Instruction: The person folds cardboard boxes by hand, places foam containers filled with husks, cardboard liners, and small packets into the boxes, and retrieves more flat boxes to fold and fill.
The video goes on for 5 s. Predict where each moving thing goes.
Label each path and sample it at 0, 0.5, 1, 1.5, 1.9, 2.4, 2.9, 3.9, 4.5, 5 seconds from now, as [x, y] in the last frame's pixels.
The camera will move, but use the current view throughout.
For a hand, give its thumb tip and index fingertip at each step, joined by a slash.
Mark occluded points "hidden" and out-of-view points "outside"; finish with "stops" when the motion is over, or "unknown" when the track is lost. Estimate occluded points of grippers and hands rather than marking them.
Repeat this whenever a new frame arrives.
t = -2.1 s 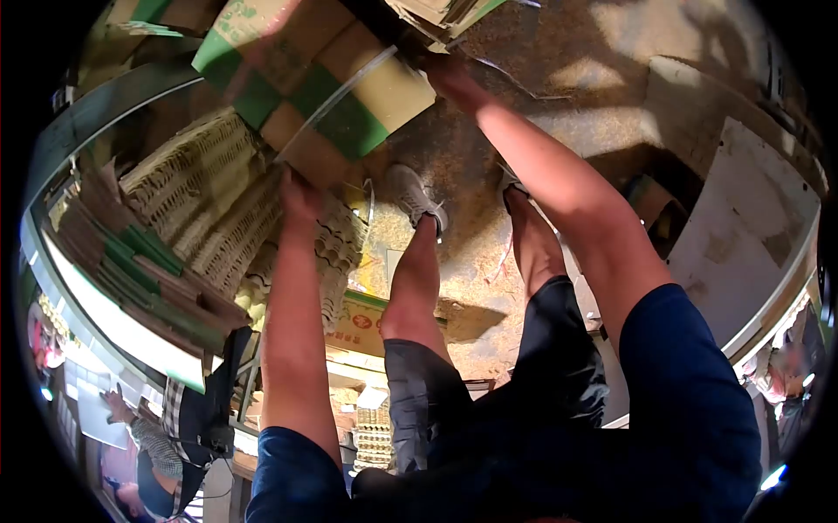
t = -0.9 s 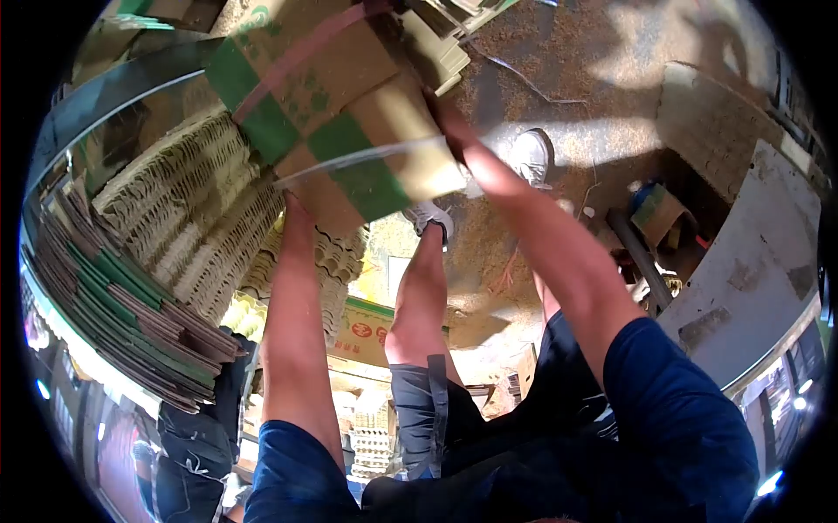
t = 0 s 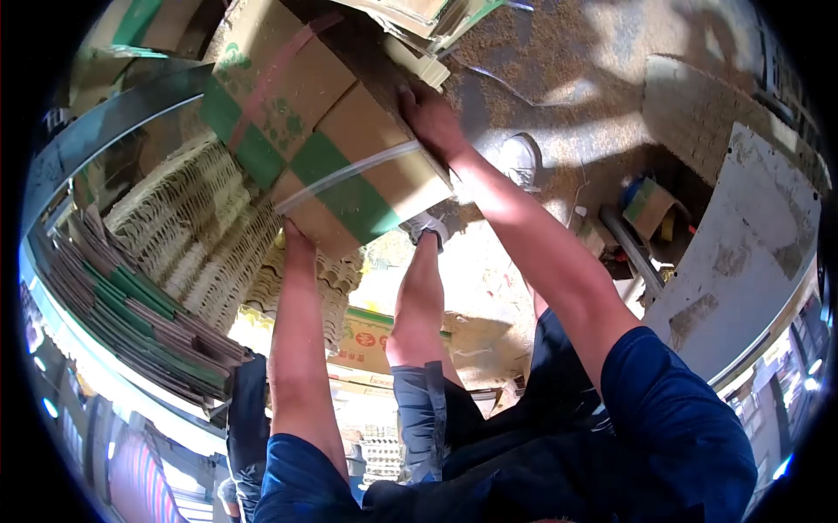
bundle of flat green-and-brown cardboard boxes: [325, 128] [332, 148] [340, 207] [356, 238] [361, 222] [391, 224] [412, 216] [363, 101] [408, 110] [388, 136]
left hand: [287, 190]/[306, 181] [299, 210]/[319, 201] [340, 264]/[359, 256] [345, 296]/[362, 287] [339, 280]/[358, 268] [361, 287]/[380, 282] [375, 283]/[393, 275] [315, 178]/[330, 167] [350, 226]/[366, 218] [350, 246]/[365, 235]
right hand: [402, 91]/[408, 77] [431, 114]/[439, 99] [451, 229]/[464, 190] [455, 250]/[465, 219] [470, 232]/[472, 207] [495, 236]/[491, 217] [520, 224]/[517, 203] [461, 74]/[455, 75] [484, 93]/[478, 94] [448, 95]/[444, 96]

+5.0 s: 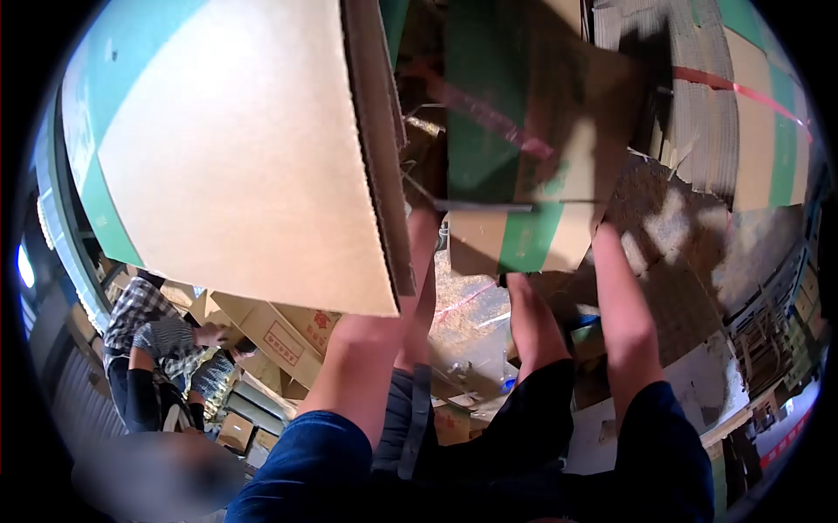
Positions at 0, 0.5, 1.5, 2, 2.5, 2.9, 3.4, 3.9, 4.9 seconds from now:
bundle of flat green-and-brown cardboard boxes: [534, 157] [516, 261] outside outside outside outside outside outside [424, 522]
left hand: [411, 200]/[431, 203] [397, 279]/[422, 281] [467, 492]/[517, 489] outside outside outside outside outside [420, 514]/[417, 509]
right hand: [593, 176]/[583, 171] [628, 297]/[615, 280] outside outside outside outside outside outside outside/[451, 521]

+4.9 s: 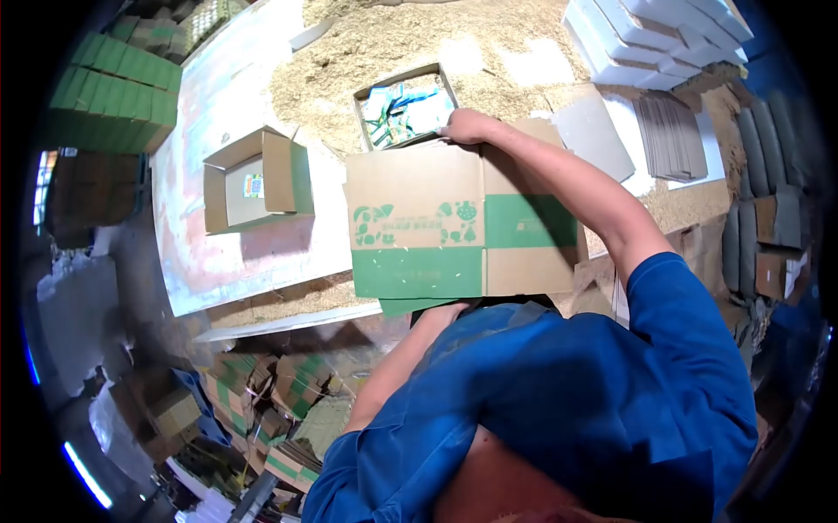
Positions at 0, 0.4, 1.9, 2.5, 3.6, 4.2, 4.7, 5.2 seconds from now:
bundle of flat green-and-brown cardboard boxes: [461, 225] [463, 182] [478, 221] stops
green-and-brown printed cardboard box: hidden [460, 177] [437, 160] [466, 152] [483, 136] [472, 126] [480, 146] [483, 151]
left hand: [441, 262]/[452, 259] [464, 231]/[473, 232] [308, 211]/[328, 201] [345, 214]/[353, 198] [456, 205]/[434, 116] [428, 172]/[381, 108] [423, 166]/[373, 108] [421, 163]/[395, 115]
right hand: [436, 135]/[457, 135] [480, 121]/[479, 96] [651, 98]/[643, 82] [633, 108]/[626, 77] [525, 69]/[518, 63] [518, 82]/[515, 69] [546, 128]/[533, 122] [543, 220]/[559, 157]

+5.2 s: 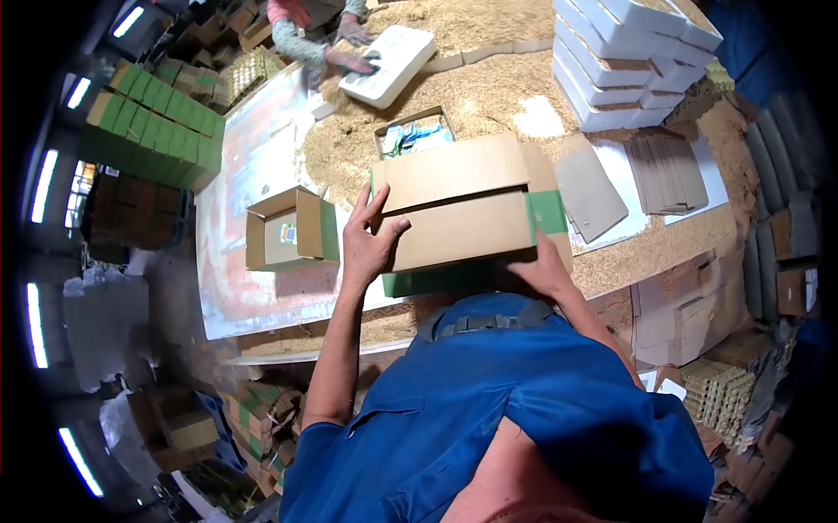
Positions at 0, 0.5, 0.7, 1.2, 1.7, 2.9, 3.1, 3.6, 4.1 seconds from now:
green-and-brown printed cardboard box: [456, 209] [441, 255] [447, 241] [471, 217] [470, 219] [469, 221] [415, 228] [466, 232] [471, 219]
white foam container filled with husks: [631, 13] [631, 13] [631, 13] [631, 13] [631, 13] [561, 159] [514, 198] [463, 209] [473, 226]
left hand: [404, 221]/[386, 185] [334, 221]/[371, 231] [357, 225]/[372, 223] [406, 230]/[408, 228] [417, 223]/[413, 208] [415, 217]/[412, 200] [403, 212]/[414, 205] [373, 214]/[400, 210] [477, 258]/[488, 199]
right hand: [515, 263]/[528, 208] [532, 261]/[539, 205] [511, 281]/[523, 200] [506, 140]/[533, 169] [662, 18]/[667, 37] [641, 163]/[622, 161] [592, 180]/[579, 168] [521, 189]/[523, 150] [530, 218]/[516, 182]

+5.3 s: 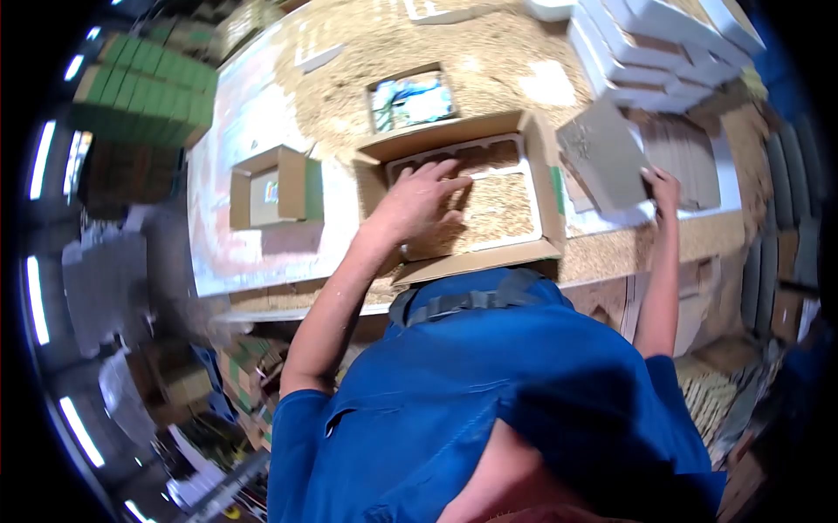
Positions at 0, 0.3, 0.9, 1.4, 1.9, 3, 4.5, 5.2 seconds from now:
green-and-brown printed cardboard box: [458, 196] [458, 196] [458, 196] [458, 196] [458, 196] [458, 196] [420, 180] [266, 175]
gray cardboard liner sheet: [602, 154] [636, 116] [424, 193] [433, 205] [450, 199] [450, 199] [413, 168] [250, 183]
small blue-and-white packet: hidden hidden hidden hidden [380, 102] [486, 221] hidden [283, 187]
left hand: [455, 217]/[467, 179] [348, 159]/[352, 143] [393, 105]/[383, 104] [381, 107]/[380, 109] [378, 109]/[378, 107] [442, 248]/[465, 214] [265, 217]/[246, 210] [248, 209]/[253, 209]
right hand: [642, 169]/[646, 166] [706, 129]/[699, 117] [463, 152]/[460, 136] [475, 190]/[472, 174] [480, 198]/[475, 185] [569, 153]/[565, 136] [489, 188]/[481, 189] [282, 174]/[313, 149]

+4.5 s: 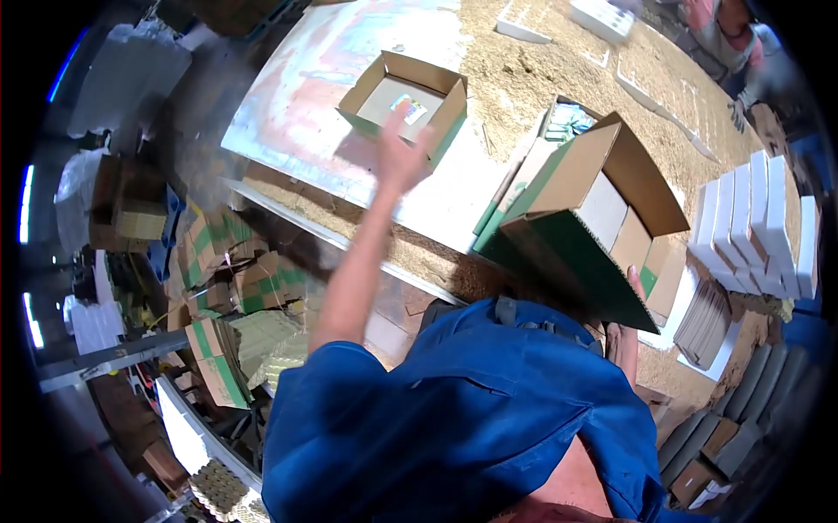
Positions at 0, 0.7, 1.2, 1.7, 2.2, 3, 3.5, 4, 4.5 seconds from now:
green-and-brown printed cardboard box: [592, 222] [424, 87] [398, 98] [400, 123] [406, 120] [405, 109] stops
green-and-brown printed cardboard box: [517, 203] [517, 203] [517, 203] [517, 203] [517, 203] [625, 260] [661, 269] [698, 320] [675, 317]
gray cardboard liner sheet: [602, 212] [406, 82] [379, 96] [400, 112] [404, 113] [392, 114] stops
small blue-and-white packet: hidden [422, 109] [386, 121] [390, 140] [393, 143] hidden hidden hidden hidden
left hand: [427, 131]/[405, 106] [365, 101]/[367, 105] [352, 99]/[361, 97] [360, 108]/[368, 130] [361, 107]/[362, 130] [494, 224]/[490, 206] [523, 213]/[520, 186] [553, 192]/[559, 199] [575, 253]/[579, 247]
right hand: [631, 267]/[616, 260] [463, 106]/[492, 107] [421, 119]/[434, 137] [424, 134]/[435, 154] [432, 137]/[433, 149] [638, 295]/[650, 286] [672, 287]/[686, 279] [732, 295]/[729, 281] [717, 318]/[727, 299]

